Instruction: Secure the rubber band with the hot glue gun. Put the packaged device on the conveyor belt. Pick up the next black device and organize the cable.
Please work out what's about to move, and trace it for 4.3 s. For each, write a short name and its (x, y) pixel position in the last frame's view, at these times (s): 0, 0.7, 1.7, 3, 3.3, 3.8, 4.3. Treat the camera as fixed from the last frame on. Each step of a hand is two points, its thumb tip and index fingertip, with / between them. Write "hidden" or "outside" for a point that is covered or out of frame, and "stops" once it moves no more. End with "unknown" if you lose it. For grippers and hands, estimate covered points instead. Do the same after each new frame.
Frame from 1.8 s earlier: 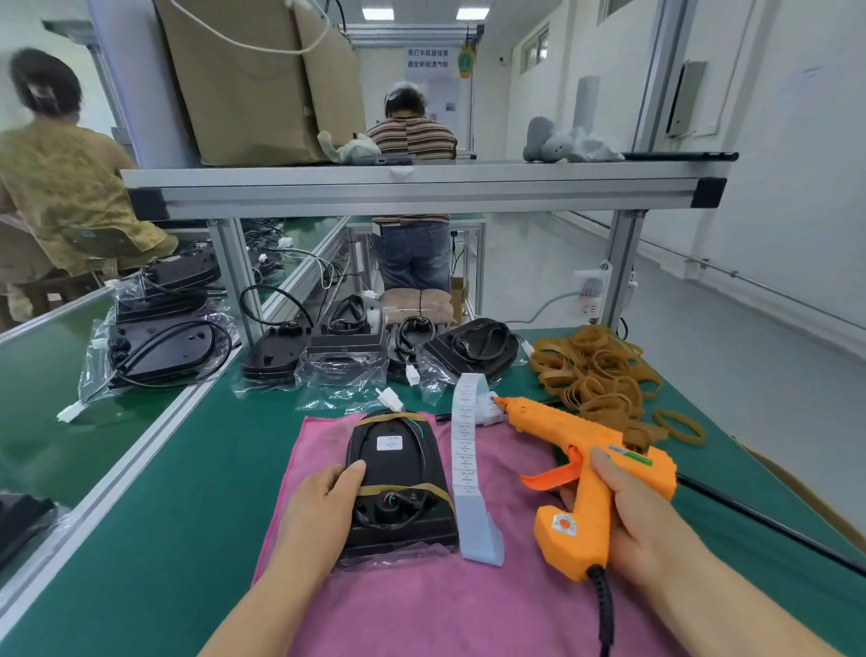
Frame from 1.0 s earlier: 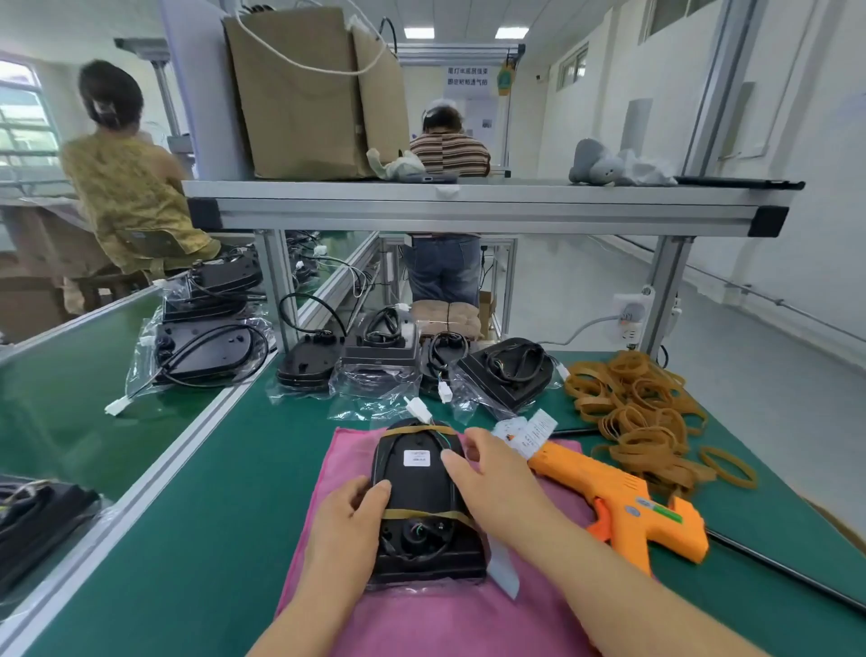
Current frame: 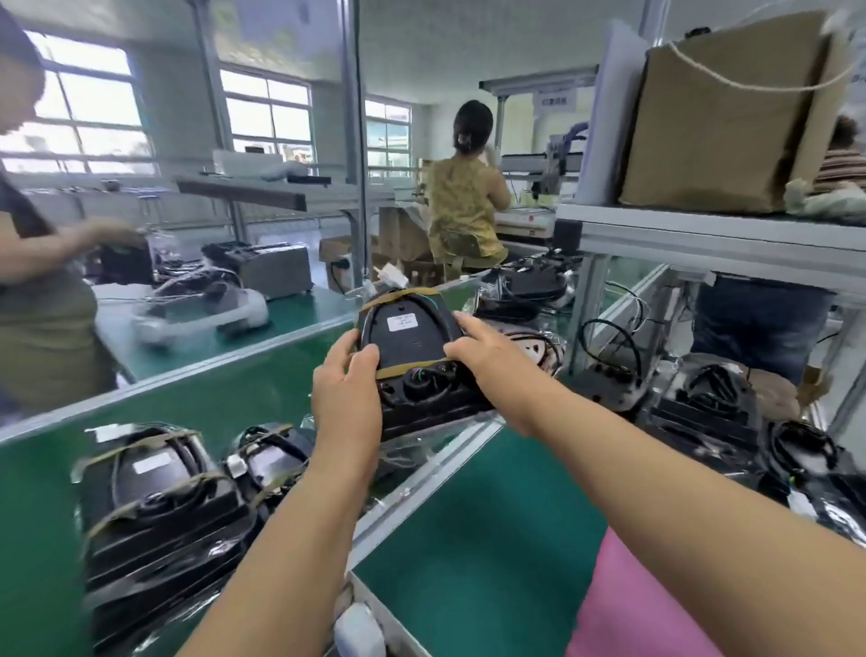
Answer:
black device with two rubber bands: (417, 363) (302, 423) (370, 438) hidden hidden (353, 432) (353, 432)
black device with red face and cable: (609, 386) (609, 386) (609, 386) (598, 390) (593, 383) (647, 423) (802, 650)
left hand: (377, 345)/(367, 321) (248, 395)/(223, 379) (378, 360)/(362, 335) (592, 380)/(575, 377) (580, 369)/(579, 371) (613, 394)/(604, 374) (728, 593)/(737, 566)
right hand: (447, 342)/(433, 314) (317, 393)/(295, 388) (396, 363)/(390, 361) (626, 379)/(642, 391) (608, 370)/(628, 382) (687, 414)/(710, 406) outside

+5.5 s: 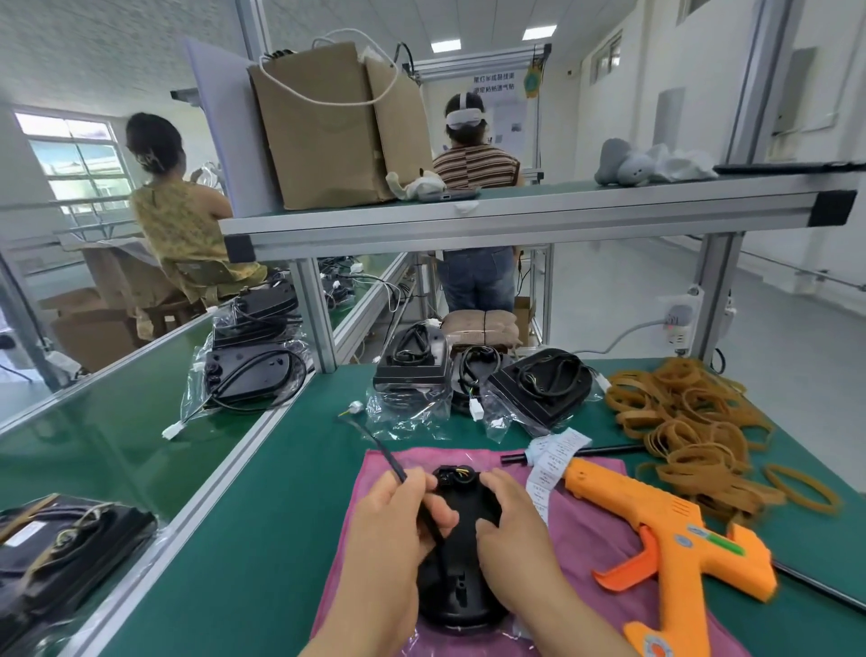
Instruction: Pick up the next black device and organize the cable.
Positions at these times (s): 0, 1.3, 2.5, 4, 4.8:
strip of white labels: (548, 474) (548, 474) (548, 474) (548, 474) (540, 498)
left hand: (421, 478)/(436, 491) (533, 606)/(526, 593) (423, 432)/(437, 424) (435, 505)/(430, 491) (541, 451)/(519, 447)
right hand: (484, 519)/(477, 467) (504, 470)/(505, 485) (480, 485)/(470, 478) (440, 488)/(413, 475) (561, 449)/(563, 472)

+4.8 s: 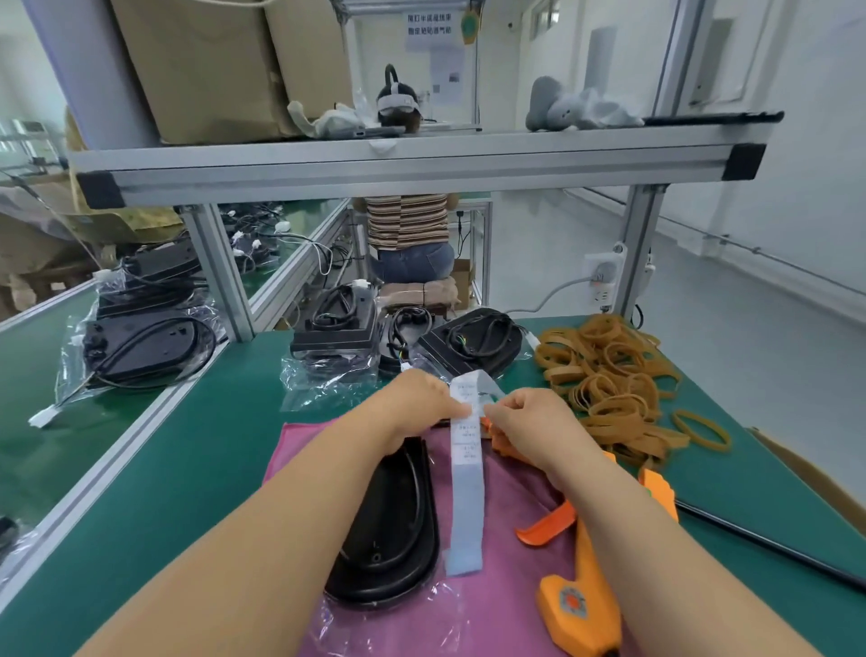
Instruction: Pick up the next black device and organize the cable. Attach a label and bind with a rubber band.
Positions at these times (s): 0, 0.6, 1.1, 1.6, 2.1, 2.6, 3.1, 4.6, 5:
strip of white labels: (467, 461) (462, 420) (461, 414) (449, 420) (451, 421) (459, 423) (450, 425) (473, 468) (473, 468)
small white label: hidden hidden hidden hidden hidden hidden (450, 435) (377, 508) (380, 526)
left hand: (467, 413)/(443, 412) (462, 419)/(461, 407) (459, 419)/(460, 411) (455, 425)/(452, 410) (458, 423)/(455, 410) (461, 428)/(461, 424) (454, 430)/(451, 428) (381, 504)/(363, 512) (382, 514)/(357, 520)
right hand: (487, 410)/(489, 433) (465, 408)/(468, 409) (473, 407)/(475, 408) (461, 417)/(463, 408) (455, 417)/(450, 400) (468, 421)/(451, 409) (462, 419)/(447, 406) (413, 461)/(401, 466) (408, 468)/(398, 462)

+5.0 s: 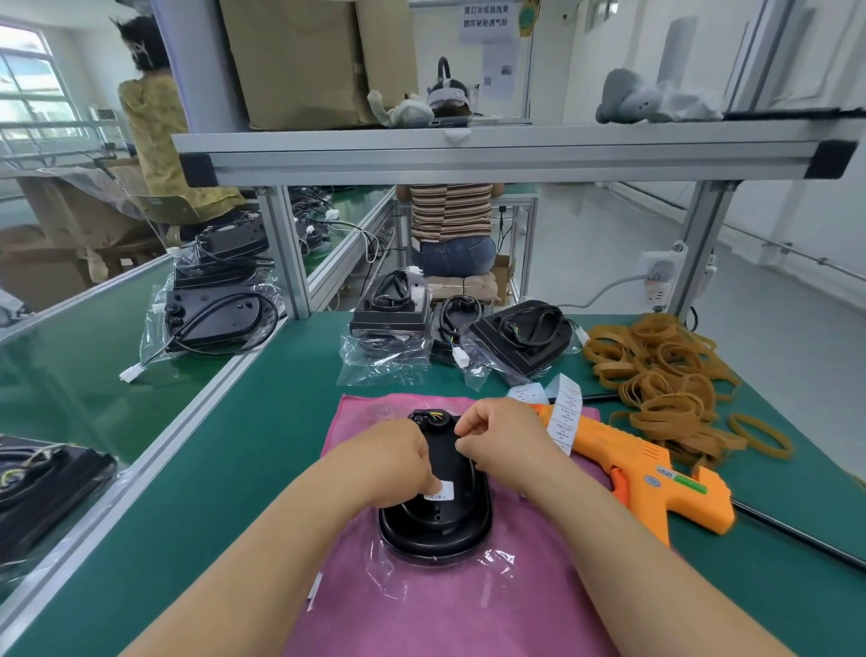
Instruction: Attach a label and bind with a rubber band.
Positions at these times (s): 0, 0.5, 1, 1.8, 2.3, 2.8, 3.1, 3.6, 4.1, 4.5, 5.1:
black device with red face and cable: (434, 488) (434, 488) (434, 488) (434, 488) (434, 488) (434, 488) (434, 488) (435, 486) (437, 481) (434, 456) (436, 460)
tan rubber band: hidden hidden hidden hidden (591, 343) (455, 375) (426, 402) (369, 430) (346, 391) (365, 378) (395, 396)
left hand: (438, 482)/(418, 483) (451, 491)/(416, 466) (430, 475)/(408, 468) (416, 412)/(419, 411) (432, 390)/(438, 391) (428, 329)/(460, 358) (424, 404)/(456, 391) (390, 411)/(375, 445) (376, 392)/(372, 395) (400, 405)/(394, 341) (430, 426)/(430, 386)
right hand: (463, 443)/(456, 435) (443, 482)/(446, 442) (473, 408)/(475, 405) (607, 363)/(596, 360) (602, 332)/(593, 327) (444, 349)/(434, 340) (417, 377)/(414, 373) (444, 409)/(461, 428) (451, 417)/(446, 401) (459, 416)/(446, 362) (408, 371)/(367, 368)

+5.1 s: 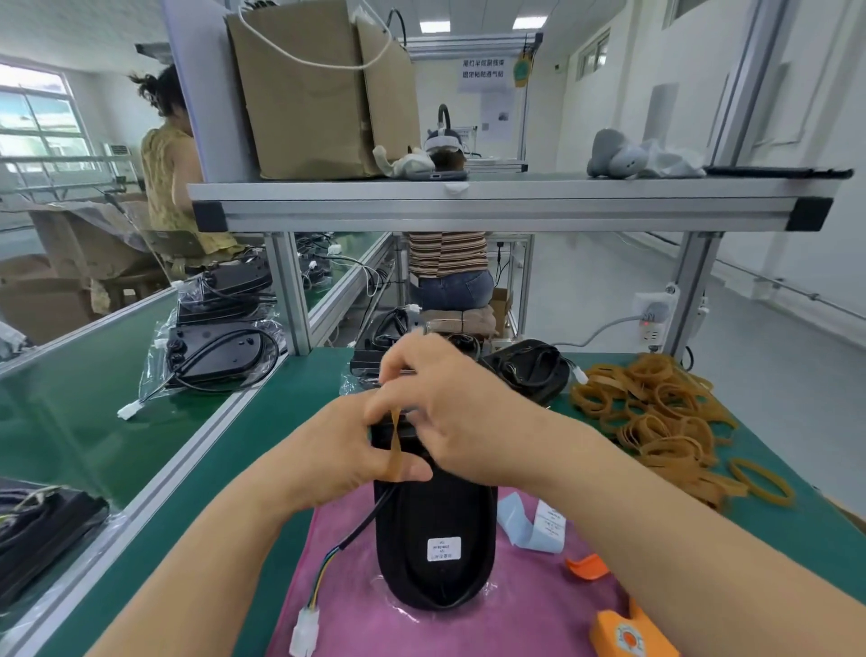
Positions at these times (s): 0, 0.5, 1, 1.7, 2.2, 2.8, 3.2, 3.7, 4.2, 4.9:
black device with red face and cable: (436, 512) (432, 514) (436, 509) (448, 505) (429, 508) (420, 512) (446, 501) (445, 512) (439, 516) (459, 517)
small white label: (444, 549) (438, 551) (446, 548) (457, 543) (436, 550) (421, 551) (442, 544) (444, 549) (439, 556) (468, 530)
tan rubber band: (395, 444) (427, 447) (465, 445) (485, 459) (460, 473) (411, 481) (432, 450) (432, 445) (418, 468) (438, 436)
left hand: (429, 476)/(430, 434) (430, 479)/(445, 400) (427, 481)/(439, 410) (439, 471)/(452, 410) (413, 479)/(429, 412) (403, 471)/(412, 405) (336, 446)/(367, 441) (401, 440)/(421, 420) (385, 459)/(373, 470) (372, 496)/(406, 408)
right hand: (408, 420)/(368, 416) (444, 405)/(468, 429) (535, 392)/(530, 427) (560, 452)/(541, 471) (537, 453)/(496, 462) (414, 503)/(400, 397) (468, 481)/(446, 414) (470, 475)/(442, 429) (452, 484)/(426, 426) (462, 453)/(441, 444)

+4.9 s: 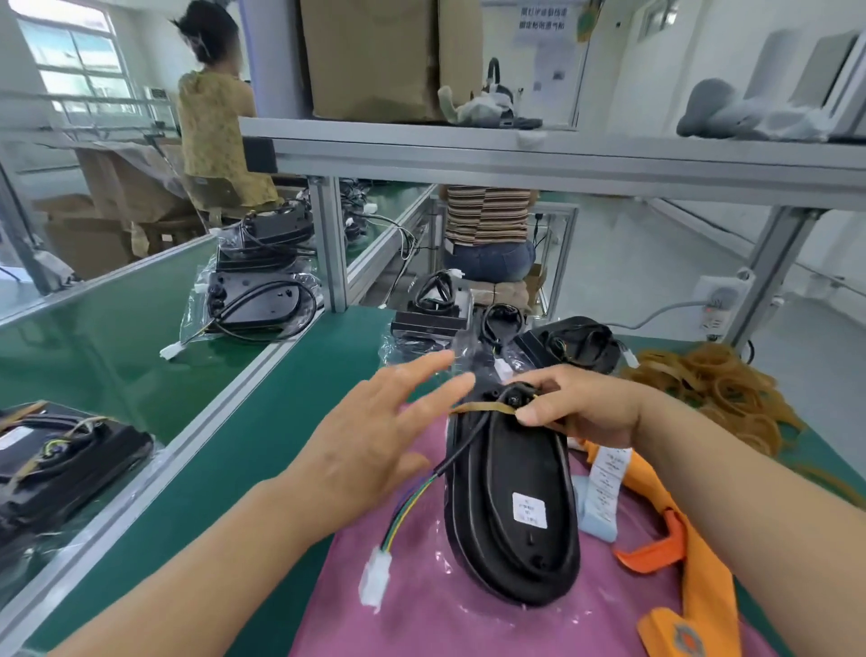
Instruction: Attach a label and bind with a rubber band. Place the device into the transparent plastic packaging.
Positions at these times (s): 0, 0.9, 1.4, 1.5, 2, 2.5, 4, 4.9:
black device with red face and cable: (511, 494) (499, 507) (486, 530) (485, 529) (488, 526) (488, 526) (482, 530) (475, 504)
tan rubber band: (494, 408) (505, 553) (486, 553) (485, 552) (488, 554) (488, 554) (483, 553) (473, 579)
tan rubber band: hidden hidden hidden hidden hidden (666, 346) (378, 406) (417, 415)
left hand: (417, 462)/(464, 376) (469, 493)/(446, 526) (455, 499)/(417, 514) (448, 495)/(410, 518) (411, 421)/(422, 432) (422, 388)/(439, 394) (395, 387)/(407, 398) (456, 462)/(452, 376)
right hand: (518, 429)/(492, 417) (524, 358)/(482, 419) (496, 446)/(515, 459) (512, 421)/(525, 429) (640, 391)/(643, 383) (688, 341)/(671, 337) (483, 451)/(506, 454) (494, 463)/(474, 400)

